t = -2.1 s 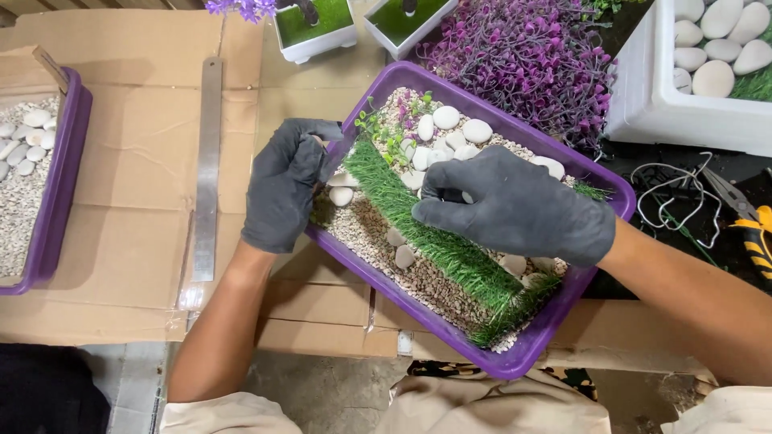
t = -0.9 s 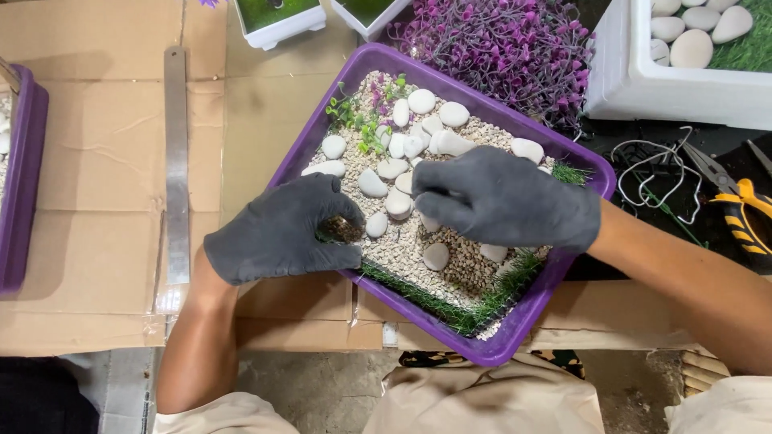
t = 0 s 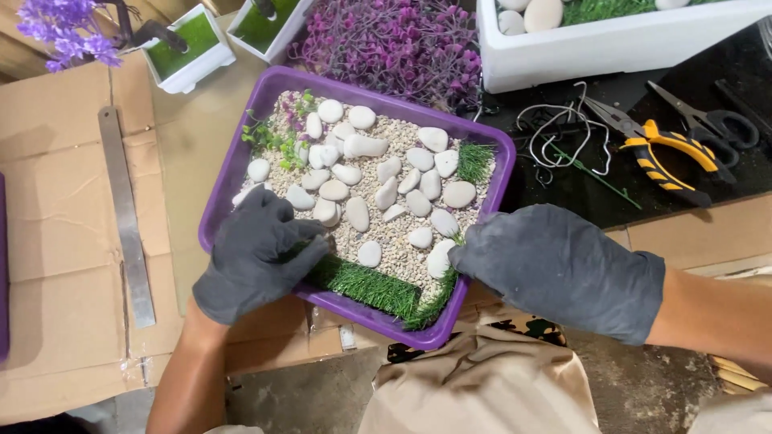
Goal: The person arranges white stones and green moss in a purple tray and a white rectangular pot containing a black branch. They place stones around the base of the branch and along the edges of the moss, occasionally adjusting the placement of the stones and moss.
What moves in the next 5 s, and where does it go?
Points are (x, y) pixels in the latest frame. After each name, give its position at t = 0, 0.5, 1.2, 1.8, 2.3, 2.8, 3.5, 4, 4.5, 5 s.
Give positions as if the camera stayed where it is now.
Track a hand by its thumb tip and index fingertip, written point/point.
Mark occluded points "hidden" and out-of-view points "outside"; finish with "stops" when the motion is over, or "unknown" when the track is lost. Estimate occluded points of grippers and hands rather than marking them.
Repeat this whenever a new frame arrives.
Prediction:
long white stone: (365, 146) (365, 146) (365, 146) (365, 146) (365, 146) (362, 142) (380, 144) (393, 146) hidden hidden
small round white stone: (420, 237) (423, 226) (374, 189) (322, 151) (298, 139) hidden hidden hidden hidden hidden
left hand: (328, 237)/(314, 247) (414, 218)/(407, 226) (410, 215)/(390, 219) (324, 143)/(333, 131) (300, 134)/(312, 123) (330, 164)/(337, 152) (326, 170)/(316, 161) (335, 179)/(327, 163) (310, 167)/(323, 151) (497, 58)/(515, 41)
right hand: (485, 258)/(473, 268) (487, 235)/(466, 241) (460, 161)/(448, 138) (432, 154)/(439, 154) (415, 163)/(424, 163) (361, 135)/(374, 136) (363, 144)/(366, 142) (385, 152)/(383, 121) outside outside

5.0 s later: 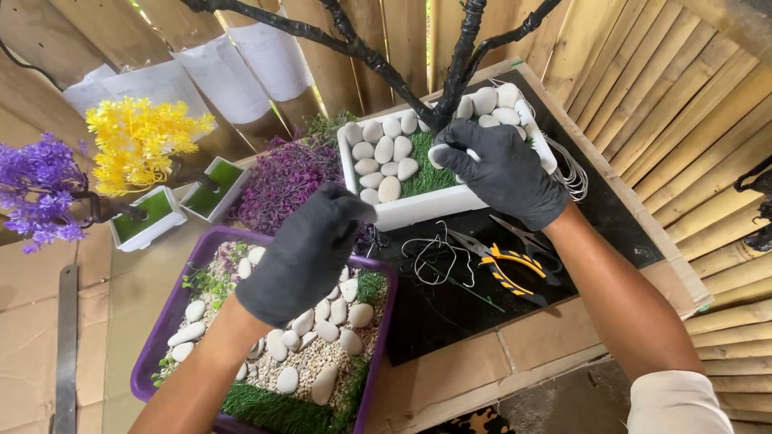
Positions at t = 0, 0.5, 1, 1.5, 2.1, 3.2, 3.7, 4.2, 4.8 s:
left hand: (344, 231)/(357, 218) (388, 183)/(389, 159) (367, 194)/(378, 180) (386, 202)/(386, 178) (401, 205)/(400, 172) (400, 218)/(398, 176) (400, 211)/(398, 173) (411, 207)/(397, 173) (407, 212)/(401, 171)
right hand: (428, 148)/(438, 146) (413, 162)/(427, 165) (404, 162)/(423, 172) (406, 165)/(427, 179) (410, 164)/(428, 175) (411, 166)/(430, 179) (404, 158)/(407, 152) (405, 170)/(400, 167) (404, 176)/(406, 178)

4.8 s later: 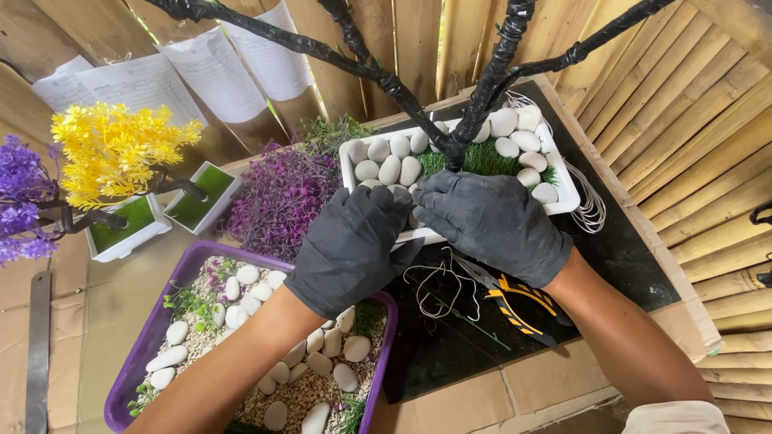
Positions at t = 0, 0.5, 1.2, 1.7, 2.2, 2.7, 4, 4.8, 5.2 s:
round pale grey stone: hidden hidden (482, 208) (482, 208) (482, 208) (482, 208) (482, 208) (471, 208) (457, 207)
left hand: (414, 241)/(409, 197) (415, 239)/(415, 207) (362, 207)/(395, 174) (419, 198)/(441, 174) (444, 195)/(450, 193) (428, 202)/(442, 196) (434, 240)/(443, 214) (428, 253)/(442, 201) (424, 242)/(440, 205)
right hand: (415, 213)/(417, 211) (414, 209)/(417, 203) (522, 171)/(499, 176) (461, 191)/(464, 182) (465, 173)/(480, 187) (461, 201)/(465, 200) (472, 196)/(465, 186) (478, 212)/(467, 194) (475, 218)/(452, 209)

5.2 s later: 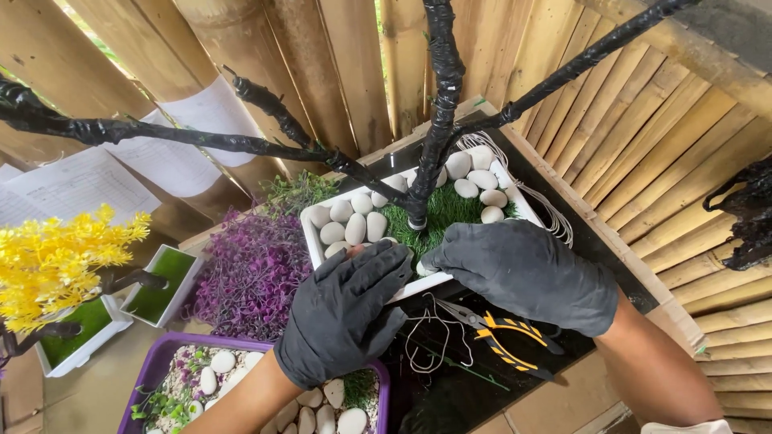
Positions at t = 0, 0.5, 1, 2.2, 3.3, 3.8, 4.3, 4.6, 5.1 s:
left hand: (398, 307)/(408, 268) (400, 308)/(407, 267) (404, 316)/(411, 259) (405, 305)/(414, 282) (410, 306)/(416, 272) (417, 304)/(419, 272) (417, 310)/(419, 270) (390, 338)/(379, 257) (409, 344)/(409, 263)
right hand: (446, 272)/(422, 266) (445, 273)/(416, 264) (445, 264)/(421, 262) (433, 278)/(425, 261) (432, 276)/(419, 258) (429, 284)/(417, 269) (433, 279)/(422, 267) (429, 281)/(424, 274) (430, 267)/(428, 253)

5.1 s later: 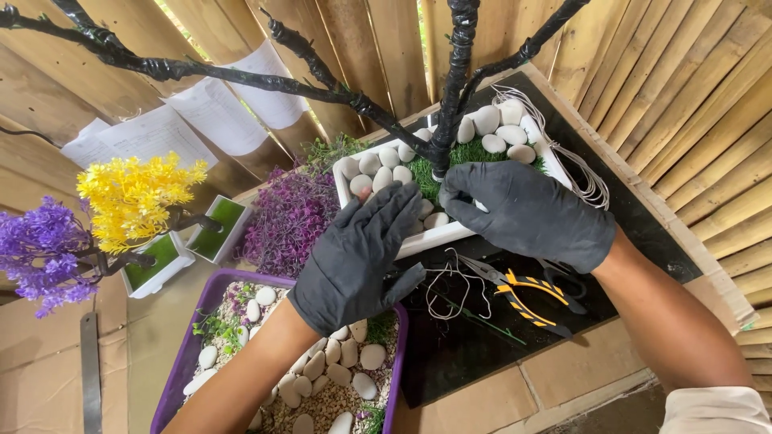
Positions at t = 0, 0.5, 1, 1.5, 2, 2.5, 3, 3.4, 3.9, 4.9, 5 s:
left hand: (424, 279)/(426, 203) (437, 277)/(441, 210) (440, 267)/(439, 199) (443, 262)/(438, 203) (446, 258)/(434, 201) (444, 253)/(435, 195) (439, 252)/(425, 191) (442, 252)/(442, 188) (440, 248)/(439, 191) (420, 223)/(414, 181) (423, 217)/(418, 187)
right hand: (447, 209)/(447, 196) (449, 200)/(460, 188) (449, 194)/(439, 182) (442, 194)/(437, 177) (437, 195)/(437, 183) (432, 192)/(435, 178) (433, 195)/(435, 178) (449, 180)/(449, 166) (448, 184)/(447, 175) (438, 193)/(450, 176) (433, 195)/(440, 175)

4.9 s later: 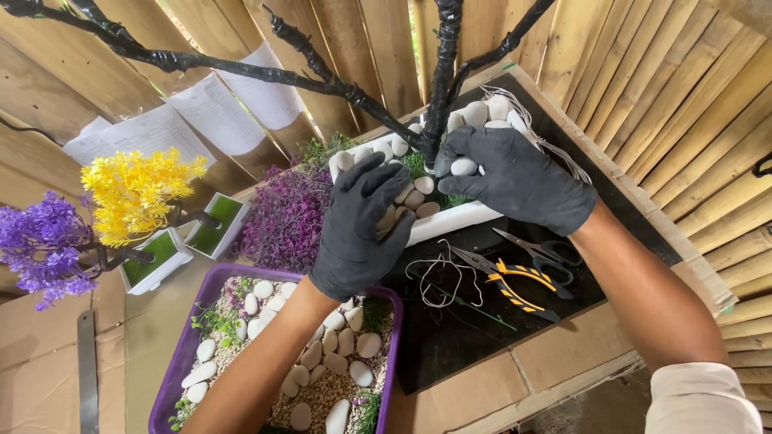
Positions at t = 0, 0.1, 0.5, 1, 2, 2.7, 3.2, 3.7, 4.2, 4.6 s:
left hand: (415, 211)/(408, 171) (417, 206)/(412, 177) (436, 190)/(418, 179) (401, 171)/(391, 165) (416, 176)/(416, 170) (396, 163)/(396, 149) (409, 162)/(414, 154) (413, 171)/(417, 165) (407, 190)/(419, 177) (423, 222)/(430, 182)
right hand: (431, 183)/(442, 166) (426, 185)/(432, 166) (426, 204)/(416, 154) (455, 175)/(442, 161) (446, 177)/(437, 153) (436, 177)/(443, 160) (438, 171)/(444, 156) (427, 190)/(432, 180) (439, 193)/(439, 191) (447, 192)/(442, 189)

